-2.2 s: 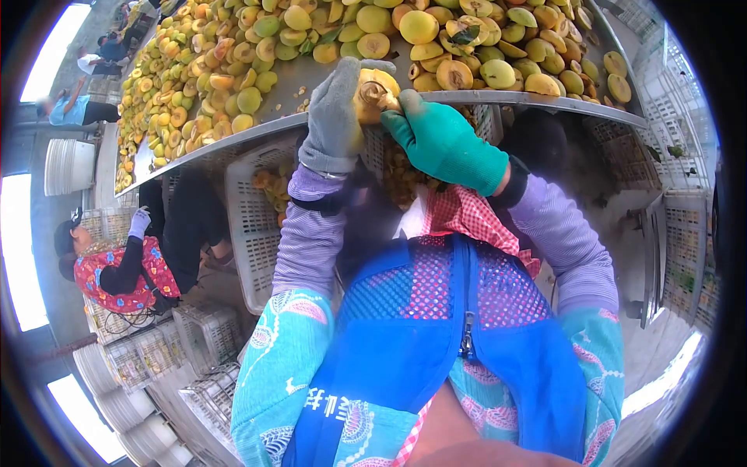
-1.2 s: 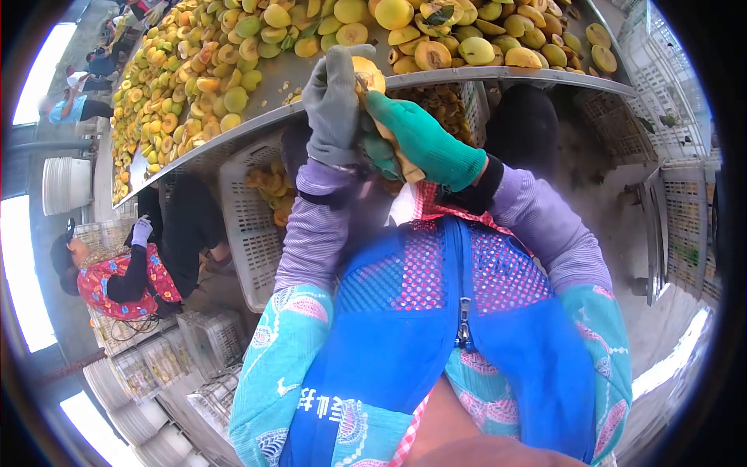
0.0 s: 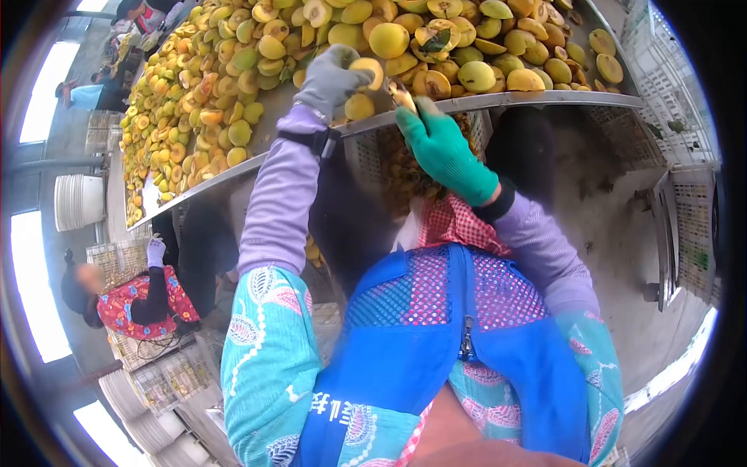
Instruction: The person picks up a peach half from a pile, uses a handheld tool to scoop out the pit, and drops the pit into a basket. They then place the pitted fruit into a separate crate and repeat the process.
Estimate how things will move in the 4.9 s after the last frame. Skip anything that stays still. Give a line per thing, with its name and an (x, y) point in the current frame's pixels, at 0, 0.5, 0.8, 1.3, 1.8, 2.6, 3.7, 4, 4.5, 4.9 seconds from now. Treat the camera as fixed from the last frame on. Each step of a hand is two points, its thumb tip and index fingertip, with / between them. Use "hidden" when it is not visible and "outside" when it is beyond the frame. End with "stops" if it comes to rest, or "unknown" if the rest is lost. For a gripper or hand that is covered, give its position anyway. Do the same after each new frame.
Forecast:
wooden-handled pitting tool: (405, 102) (379, 129) (380, 137) (382, 195) (356, 225) (389, 118) (385, 144) (378, 151) (378, 211) (411, 196)
yellow peach half: (366, 74) (366, 115) (367, 120) (365, 135) (295, 169) hidden hidden hidden hidden hidden
yellow peach half: (360, 107) (360, 107) (360, 107) (360, 107) (360, 107) (329, 117) (364, 140) (362, 143) (353, 155) hidden
left hand: (370, 70)/(358, 61) (324, 89)/(364, 84) (333, 90)/(367, 94) (342, 102)/(379, 118) (263, 157)/(294, 145) (311, 94)/(343, 91) (373, 127)/(367, 114) (330, 110)/(369, 115) (325, 123)/(369, 130) (279, 140)/(265, 140)
right hand: (400, 115)/(405, 115) (372, 144)/(387, 139) (370, 151)/(384, 152) (369, 155)/(362, 196) (344, 194)/(337, 230) (384, 129)/(393, 131) (380, 162)/(394, 152) (370, 164)/(375, 161) (358, 168)/(357, 208) (399, 165)/(394, 187)

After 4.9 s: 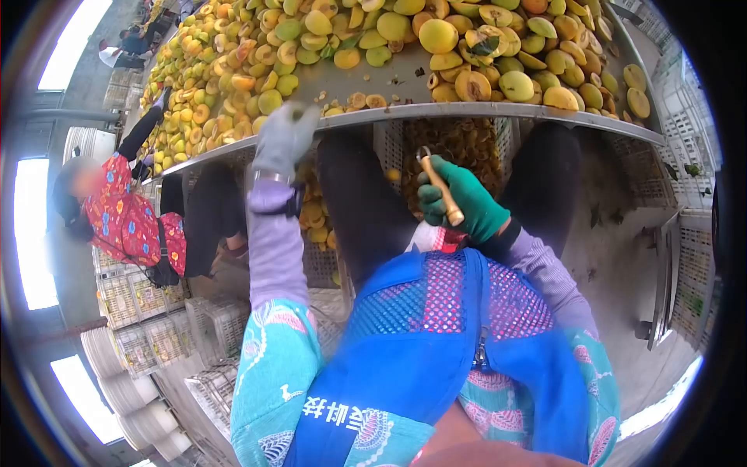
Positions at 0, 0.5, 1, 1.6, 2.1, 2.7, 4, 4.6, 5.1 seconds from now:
wooden-handled pitting tool: (440, 187) (450, 156) (408, 113) (416, 122) (417, 180) (458, 169) (412, 133) (415, 133) (424, 179)
yellow peach half: (347, 57) (345, 65) (394, 100) (399, 111) (401, 124) hidden hidden hidden hidden
large yellow peach half: (438, 35) (438, 35) (438, 35) (438, 35) (438, 35) (445, 32) (399, 102) (396, 126) (415, 117)
left hand: (316, 110)/(300, 109) (340, 60)/(349, 64) (378, 75)/(397, 74) (377, 73)/(409, 80) (373, 83)/(412, 98) (457, 40)/(428, 17) (368, 75)/(395, 72) (400, 104)/(409, 98) (407, 85)/(431, 99)
right hand: (434, 155)/(425, 175) (447, 125)/(434, 149) (399, 123)/(411, 121) (409, 134)/(414, 135) (404, 135)/(393, 174) (458, 135)/(445, 155) (397, 131)/(398, 150) (408, 140)/(406, 157) (409, 140)/(405, 173)

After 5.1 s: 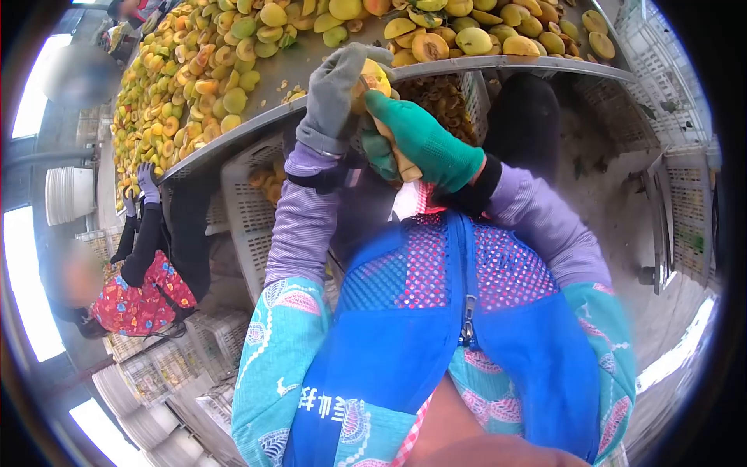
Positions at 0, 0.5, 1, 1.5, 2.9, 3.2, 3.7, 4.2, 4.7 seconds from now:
wooden-handled pitting tool: (390, 135) (384, 136) (361, 155) (379, 124) outside (397, 40) (360, 78) (360, 91) (366, 134)
large yellow peach half: (373, 81) (383, 87) (349, 98) hidden hidden hidden hidden hidden hidden
yellow peach half: hidden hidden hidden hidden (325, 46) (327, 38) (342, 74) (346, 80) (351, 81)
left hand: (358, 47)/(385, 58) (350, 58)/(387, 63) (322, 89)/(337, 79) (283, 168)/(268, 159) (309, 6)/outside (335, 46)/(310, 33) (346, 68)/(344, 54) (316, 58)/(343, 57) (321, 56)/(351, 64)
right hand: (369, 99)/(370, 133) (367, 97)/(358, 124) (352, 118)/(345, 152) (371, 103)/(374, 124) outside (376, 22)/(389, 40) (353, 91)/(371, 88) (353, 104)/(369, 99) (350, 104)/(341, 129)

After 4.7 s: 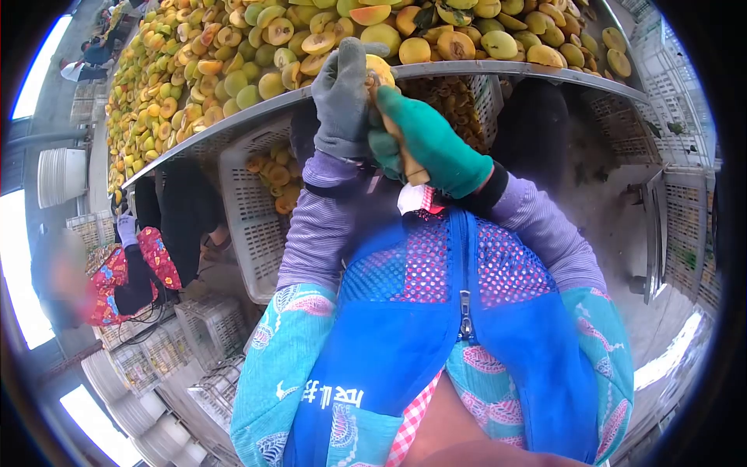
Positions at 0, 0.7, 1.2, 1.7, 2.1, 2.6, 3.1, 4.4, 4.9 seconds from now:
wooden-handled pitting tool: (394, 132) (405, 137) (396, 154) (390, 95) (387, 95) (393, 140) (403, 156) (378, 81) (377, 91)
yellow peach half: (379, 74) (397, 84) (302, 114) hidden hidden hidden hidden hidden hidden
yellow peach half: hidden hidden hidden (304, 71) (363, 84) (374, 85) (380, 100) hidden hidden
left hand: (351, 44)/(381, 56) (381, 52)/(409, 71) (269, 96)/(301, 89) (302, 67)/(310, 54) (327, 59)/(370, 59) (345, 49)/(383, 65) (357, 61)/(396, 84) (339, 47)/(357, 44) (334, 48)/(361, 51)
right hand: (380, 99)/(367, 123) (392, 99)/(382, 128) (388, 110)/(380, 144) (386, 107)/(391, 102) (378, 108)/(396, 105) (377, 110)/(372, 131) (386, 111)/(380, 147) (372, 93)/(383, 87) (369, 100)/(378, 98)

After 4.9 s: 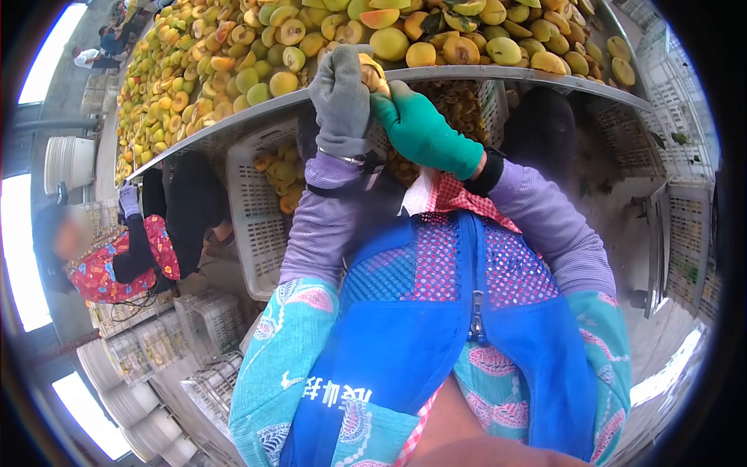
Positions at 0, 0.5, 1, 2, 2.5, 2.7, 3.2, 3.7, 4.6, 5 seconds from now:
wooden-handled pitting tool: (382, 90) (395, 103) (402, 91) (424, 134) (410, 146) (416, 141) (429, 154) (365, 70) (398, 131) (380, 147)
yellow peach half: (371, 76) (373, 74) (386, 82) (383, 87) (404, 88) (401, 88) hidden hidden hidden hidden
yellow peach half: hidden hidden hidden hidden hidden hidden hidden (345, 69) (383, 78) (346, 94)
left hand: (341, 47)/(367, 51) (349, 50)/(370, 47) (367, 51)/(389, 57) (390, 61)/(401, 59) (385, 47)/(417, 72) (384, 52)/(420, 80) (301, 61)/(293, 57) (354, 58)/(351, 43) (357, 49)/(394, 61) (309, 73)/(353, 73)
right hand: (373, 98)/(383, 98) (383, 105)/(386, 105) (393, 103)/(400, 101) (407, 94)/(400, 131) (401, 101)/(391, 133) (400, 99)/(390, 130) (422, 120)/(415, 141) (365, 79)/(379, 80) (385, 96)/(373, 127) (368, 107)/(364, 141)

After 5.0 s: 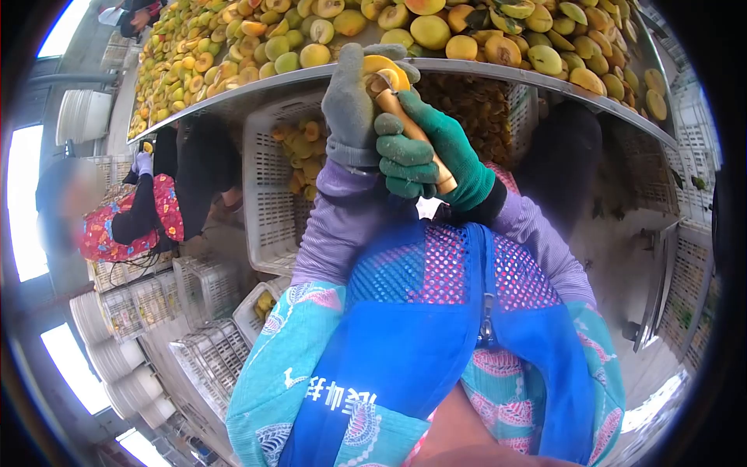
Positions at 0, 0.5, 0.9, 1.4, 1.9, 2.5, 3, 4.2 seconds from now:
wooden-handled pitting tool: (416, 135) (452, 135) (419, 70) (426, 63) (421, 77) (439, 135) (450, 137) (430, 81)
yellow peach half: (315, 56) (315, 50) (350, 40) (406, 52) (420, 55) (425, 72) hidden hidden
yellow-green peach half: (322, 32) (322, 32) (322, 32) (322, 32) (322, 32) (322, 32) (330, 34) (411, 74)
left hand: (349, 48)/(395, 54) (321, 51)/(301, 46) (342, 43)/(346, 26) (407, 44)/(407, 29) (394, 20)/(422, 34) (396, 38)/(440, 57) (327, 29)/(311, 19) (433, 70)/(423, 44)
right hand: (408, 91)/(400, 126) (451, 109)/(440, 126) (416, 73)/(422, 83) (416, 72)/(433, 75) (412, 86)/(405, 95) (430, 88)/(422, 112) (450, 106)/(438, 127) (424, 94)/(437, 85)

